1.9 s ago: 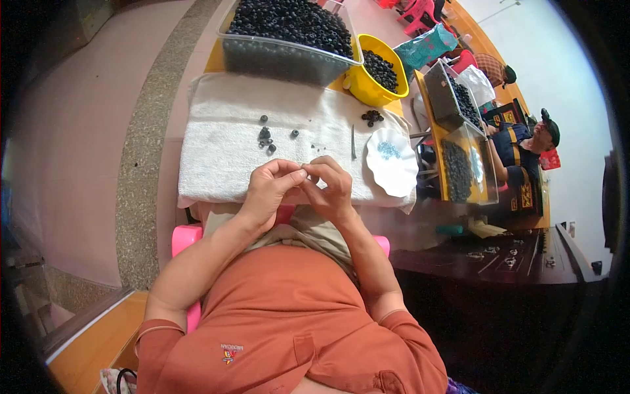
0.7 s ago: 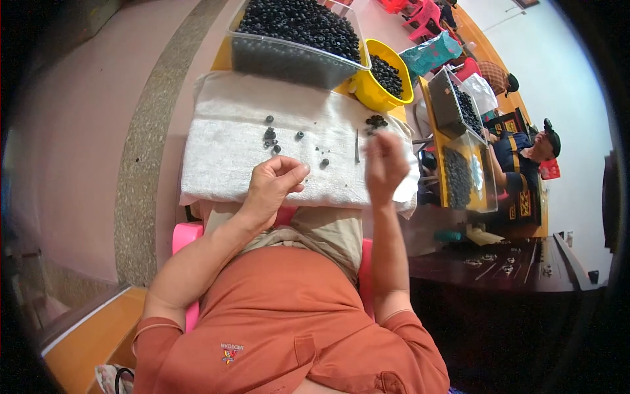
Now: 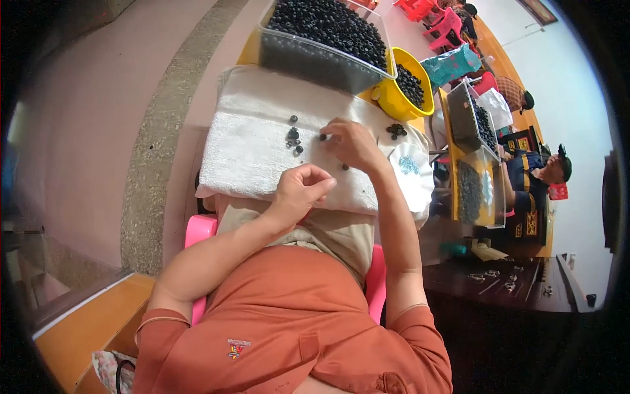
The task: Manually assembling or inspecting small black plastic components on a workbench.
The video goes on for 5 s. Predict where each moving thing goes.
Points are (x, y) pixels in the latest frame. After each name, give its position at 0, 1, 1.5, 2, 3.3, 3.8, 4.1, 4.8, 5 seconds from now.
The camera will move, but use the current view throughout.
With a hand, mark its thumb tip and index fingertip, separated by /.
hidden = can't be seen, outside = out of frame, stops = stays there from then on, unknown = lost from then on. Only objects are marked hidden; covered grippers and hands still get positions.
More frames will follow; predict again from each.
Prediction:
small black plastic cap: (323, 137) hidden hidden hidden hidden hidden hidden hidden (343, 191)
right hand: (328, 142)/(326, 132) (328, 191)/(330, 179) (334, 194)/(331, 184) (334, 195)/(334, 180) (406, 175)/(407, 173) (408, 174)/(408, 173) (411, 173)/(410, 171) (376, 183)/(369, 182) (346, 190)/(341, 188)

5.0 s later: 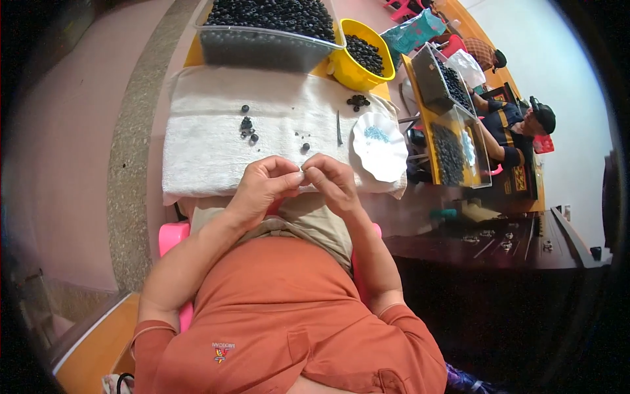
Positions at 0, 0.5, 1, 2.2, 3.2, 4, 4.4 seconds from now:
small black plastic cap: (254, 138) (254, 138) (254, 138) (271, 133) (266, 134) stops
right hand: (310, 170)/(305, 170) (310, 171)/(304, 176) (310, 175)/(303, 178) (274, 138)/(274, 128) (282, 133)/(282, 125) (300, 129)/(297, 124) (297, 130)/(294, 130)

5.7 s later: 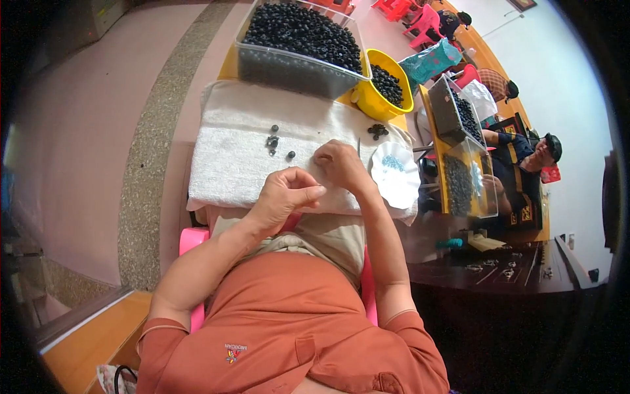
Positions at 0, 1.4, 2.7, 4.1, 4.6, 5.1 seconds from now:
small black plastic cap: hidden hidden (313, 180) (316, 181) (322, 177) (329, 175)
left hand: (319, 190)/(314, 187) (314, 181)/(312, 177) (309, 183)/(306, 175) (310, 184)/(310, 182) stops
right hand: (323, 159)/(320, 156) (325, 174)/(321, 168) (309, 194)/(312, 175) (314, 189)/(318, 176) (317, 184)/(324, 170) (326, 180)/(333, 168)

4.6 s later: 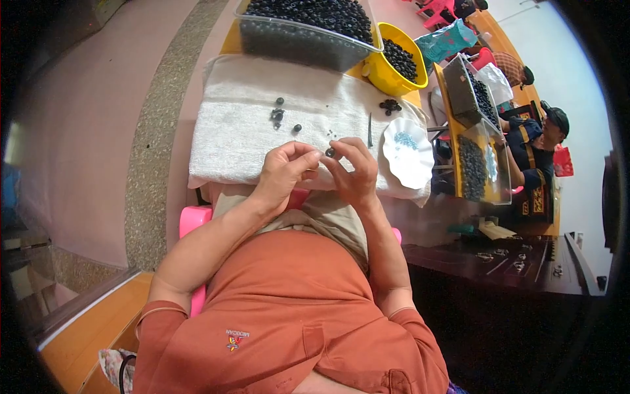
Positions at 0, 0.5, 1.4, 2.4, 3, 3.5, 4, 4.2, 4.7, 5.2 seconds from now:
small black plastic cap: (330, 153) (338, 151) (349, 144) hidden hidden hidden hidden hidden hidden hidden
small black plastic cap: (297, 128) (297, 128) (297, 128) (297, 128) (297, 128) (297, 127) (305, 137) (306, 139) hidden hidden
left hand: (315, 154)/(316, 155) (315, 154)/(316, 155) (314, 156)/(315, 157) (313, 156)/(314, 156) (321, 158)/(320, 159) (325, 162)/(324, 162) (308, 143)/(306, 141) (308, 145)/(307, 144) stops
right hand: (325, 160)/(333, 145) (334, 156)/(341, 143) (347, 151)/(355, 138) (429, 79)/(440, 74) (353, 105)/(354, 97) (307, 133)/(305, 123) (313, 149)/(310, 137) (314, 152)/(310, 142) (312, 157)/(310, 146) (312, 159)/(313, 147)

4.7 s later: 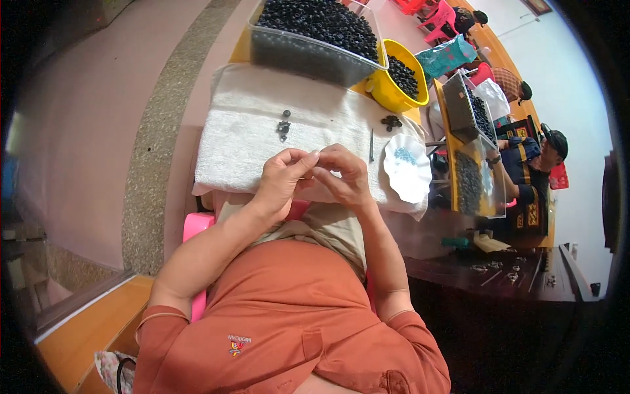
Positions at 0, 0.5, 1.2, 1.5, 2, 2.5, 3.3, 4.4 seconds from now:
small black plastic cap: hidden hidden hidden (323, 169) (324, 171) (324, 172) (325, 174) (342, 196)
left hand: (312, 156)/(311, 159) (313, 159)/(313, 162) (313, 162)/(312, 162) (314, 165)/(313, 165) (316, 166)/(314, 166) (315, 168)/(314, 167) (318, 168)/(315, 169) (337, 193)/(334, 189)
right hand: (316, 170)/(315, 159) (316, 172)/(317, 160) (315, 174)/(317, 162) (324, 177)/(323, 167) (403, 175)/(403, 170) (398, 172)/(397, 169) (400, 175)/(399, 170) (342, 201)/(341, 196)

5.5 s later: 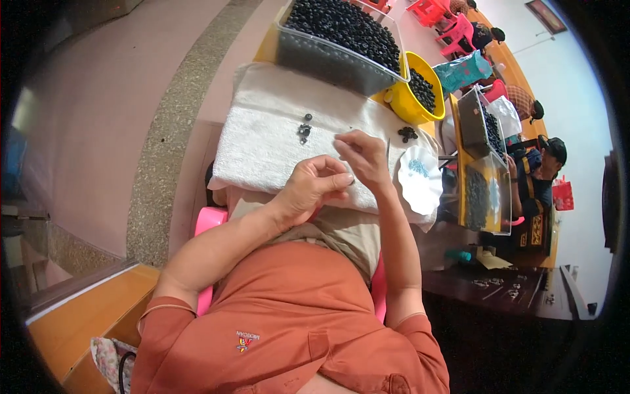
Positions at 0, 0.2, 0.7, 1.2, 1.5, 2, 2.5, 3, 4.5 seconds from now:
small black plastic cap: (306, 129) (306, 129) (317, 135) stops
right hand: (337, 145)/(336, 141) (309, 138)/(314, 128) (317, 142)/(320, 132) (324, 148)/(319, 140) (327, 157)/(319, 144) (326, 155)/(324, 149) (336, 157)/(332, 150) (356, 174)/(352, 169) (340, 190)/(345, 169)

